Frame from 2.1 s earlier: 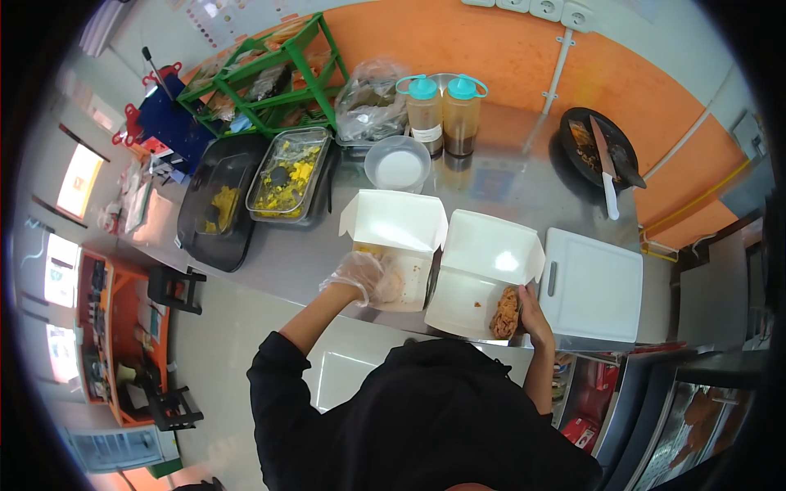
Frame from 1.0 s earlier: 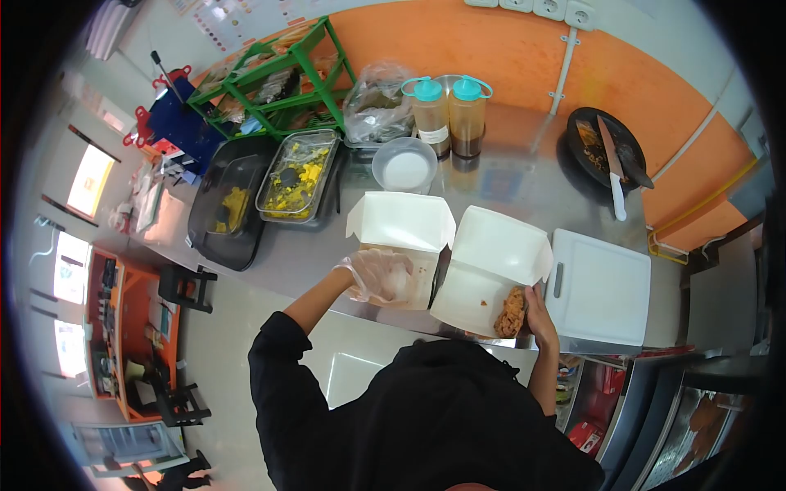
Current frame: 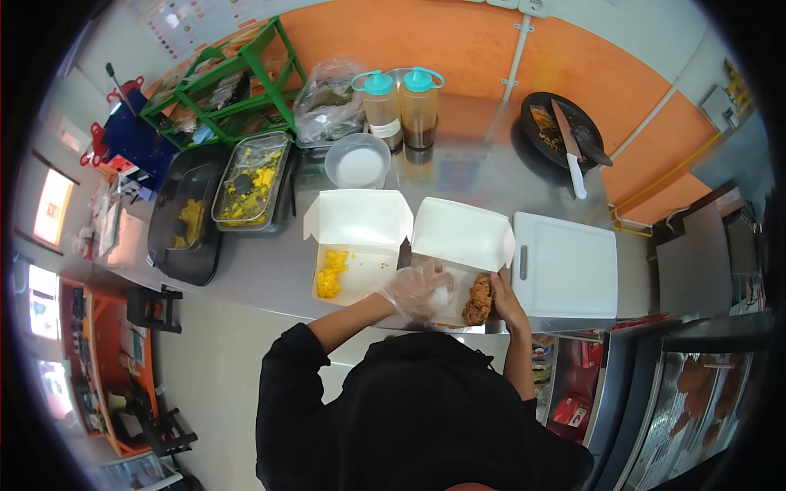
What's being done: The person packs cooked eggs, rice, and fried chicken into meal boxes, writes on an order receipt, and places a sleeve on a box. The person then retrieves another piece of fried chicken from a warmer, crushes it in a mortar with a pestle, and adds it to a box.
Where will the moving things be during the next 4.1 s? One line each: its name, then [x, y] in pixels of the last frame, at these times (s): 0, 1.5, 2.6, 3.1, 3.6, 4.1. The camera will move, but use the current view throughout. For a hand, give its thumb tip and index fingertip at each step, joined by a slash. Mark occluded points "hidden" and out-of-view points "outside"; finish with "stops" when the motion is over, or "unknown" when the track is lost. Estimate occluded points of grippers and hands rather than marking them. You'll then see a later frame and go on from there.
red meal box with chicken logo and white interior: [458, 265] [445, 267] hidden [370, 216] stops
open meal box with scrambled egg: [356, 247] [352, 246] hidden [294, 240] stops
wrapped rice ball: [436, 295] [418, 297] stops
left hand: [434, 306]/[450, 283] [313, 279]/[301, 275] [421, 264]/[405, 240] [607, 377]/[609, 359] [624, 386]/[627, 369] [619, 388]/[623, 372]
right hand: [492, 270]/[492, 266] [491, 295]/[491, 266] [578, 377]/[574, 378] [584, 412]/[586, 409] [586, 425]/[597, 424] [586, 420]/[597, 419]

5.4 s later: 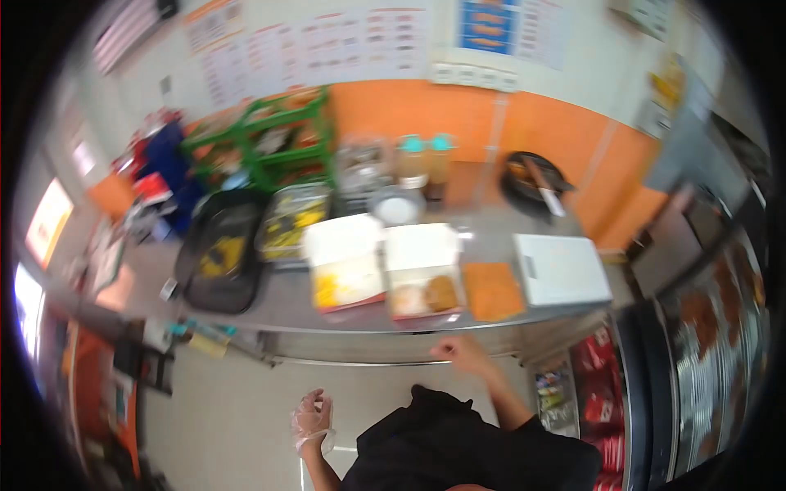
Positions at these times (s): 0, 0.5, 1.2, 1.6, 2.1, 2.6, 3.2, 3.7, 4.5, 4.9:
orange sauce sachet: hidden hidden [299, 134] [276, 135] hidden hidden [368, 202] [414, 252] [404, 270] [399, 277]
clear packet of green sambal: hidden hidden hidden hidden hidden [365, 153] [376, 208] [404, 269] hidden hidden
left hand: [328, 400]/[319, 393] [257, 414]/[254, 417] [230, 351]/[228, 355] [225, 343]/[223, 352] [235, 356]/[230, 356] [232, 336]/[228, 345] [245, 364]/[240, 364] [283, 386]/[275, 382] [312, 379]/[301, 378] [325, 357]/[314, 354]
right hand: [436, 349]/[437, 349] [313, 166]/[308, 162] [301, 129]/[301, 124] [280, 132]/[280, 128] [353, 136]/[353, 134] [356, 158]/[359, 160] [381, 199]/[384, 197] [426, 263]/[418, 256] [413, 281]/[409, 275] [408, 283]/[404, 276]

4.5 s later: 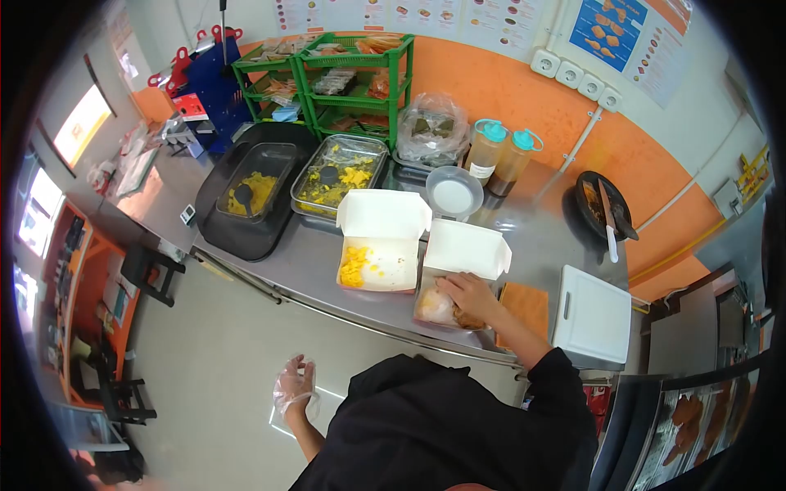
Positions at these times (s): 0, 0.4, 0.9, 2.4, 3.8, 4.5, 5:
left hand: [309, 363]/[298, 356] [328, 348]/[317, 339] [336, 342]/[326, 333] [146, 345]/[152, 348] [203, 310]/[212, 309] [360, 402]/[366, 399] [550, 372]/[551, 366]
right hand: [446, 292]/[445, 284] [440, 290]/[439, 280] [456, 299]/[456, 298] [173, 173]/[170, 162] [255, 366]/[263, 366] [510, 448]/[514, 443] unknown

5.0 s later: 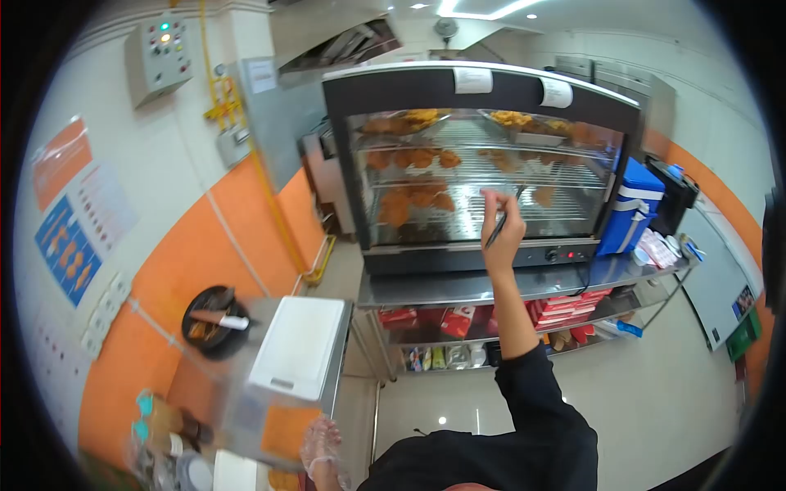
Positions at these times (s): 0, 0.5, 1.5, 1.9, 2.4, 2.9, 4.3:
black pen: [502, 218] [498, 78] [438, 223] [365, 323] [298, 408] [251, 396] [284, 419]
printed order receipt: [473, 80] [469, 77] [425, 200] [353, 318] [288, 425] [264, 438] [275, 438]
folded orange cloth: [287, 432] [287, 432] [287, 432] [287, 432] [287, 432] [283, 427] [241, 412]
left hand: [320, 425]/[319, 419] [322, 371]/[325, 367] [354, 333]/[353, 332] [340, 369]/[334, 367] [301, 443]/[304, 443] [285, 447]/[283, 447] [307, 443]/[287, 452]
right hand: [488, 195]/[486, 193] [477, 63]/[498, 68] [425, 211]/[420, 200] [350, 318]/[338, 308] [294, 421]/[281, 415] [256, 409]/[248, 405] [279, 431]/[280, 434]

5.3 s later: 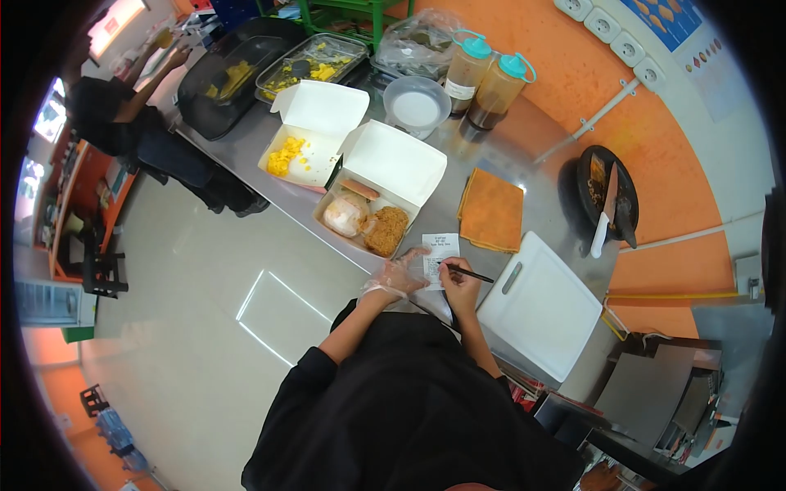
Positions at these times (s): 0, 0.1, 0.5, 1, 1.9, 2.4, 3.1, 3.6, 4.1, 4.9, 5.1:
black pen: [467, 271] [465, 271] [465, 273] [479, 273] [468, 278] [463, 277] [466, 279] [466, 279] [473, 278] [455, 252] [440, 249]
left hand: [424, 283]/[421, 252] [425, 282]/[423, 250] [423, 284]/[421, 252] [425, 284]/[422, 252] [425, 283]/[422, 251] [425, 283]/[423, 249] [424, 283]/[422, 250] [424, 284]/[422, 251] [423, 288]/[422, 251] [422, 288]/[421, 252] [412, 294]/[411, 268]
right hand: [442, 264]/[444, 261] [439, 264]/[442, 261] [440, 265]/[442, 263] [451, 262]/[453, 260] [443, 269]/[445, 266] [438, 270]/[440, 268] [439, 272]/[441, 270] [440, 272]/[443, 270] [447, 267]/[449, 264] [448, 258]/[457, 266] [440, 241]/[447, 251]

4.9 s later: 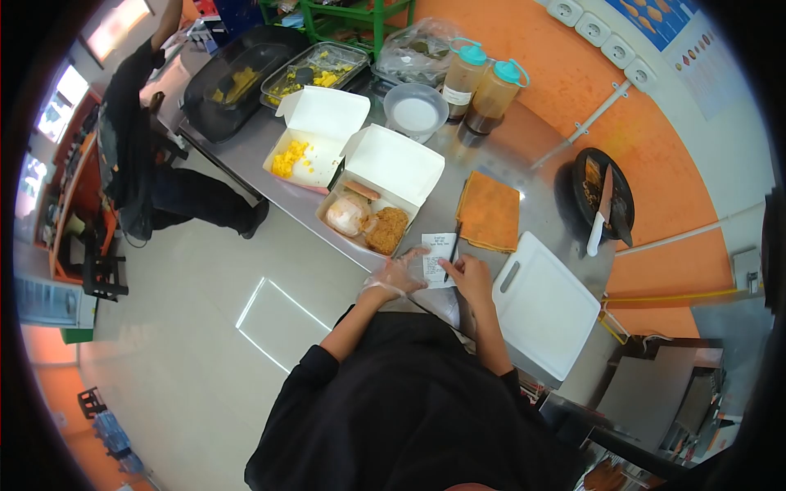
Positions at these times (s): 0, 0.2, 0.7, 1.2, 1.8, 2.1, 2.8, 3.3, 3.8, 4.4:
red meal box with chicken logo and white interior: [379, 194] [379, 194] [387, 199] [383, 229] [381, 229] [383, 231] [380, 227] [272, 209] [184, 107] [174, 115]
black pen: [453, 250] [439, 247] hidden hidden hidden [438, 230] hidden hidden hidden hidden
left hand: [422, 286]/[421, 251] [412, 291]/[410, 266] [313, 197]/[302, 194] [332, 212]/[323, 213] [337, 223]/[337, 209] [345, 248]/[346, 221] [337, 255]/[337, 240] [200, 288]/[200, 285] [177, 286]/[178, 286] [158, 266]/[159, 271]
right hand: [447, 257]/[456, 264] [439, 239]/[445, 249] [413, 243]/[428, 243] [443, 228]/[447, 220] [419, 254]/[426, 224] [410, 263]/[411, 242] [381, 263]/[382, 238] [282, 243]/[294, 206] [170, 120]/[177, 98] [157, 124]/[167, 116]

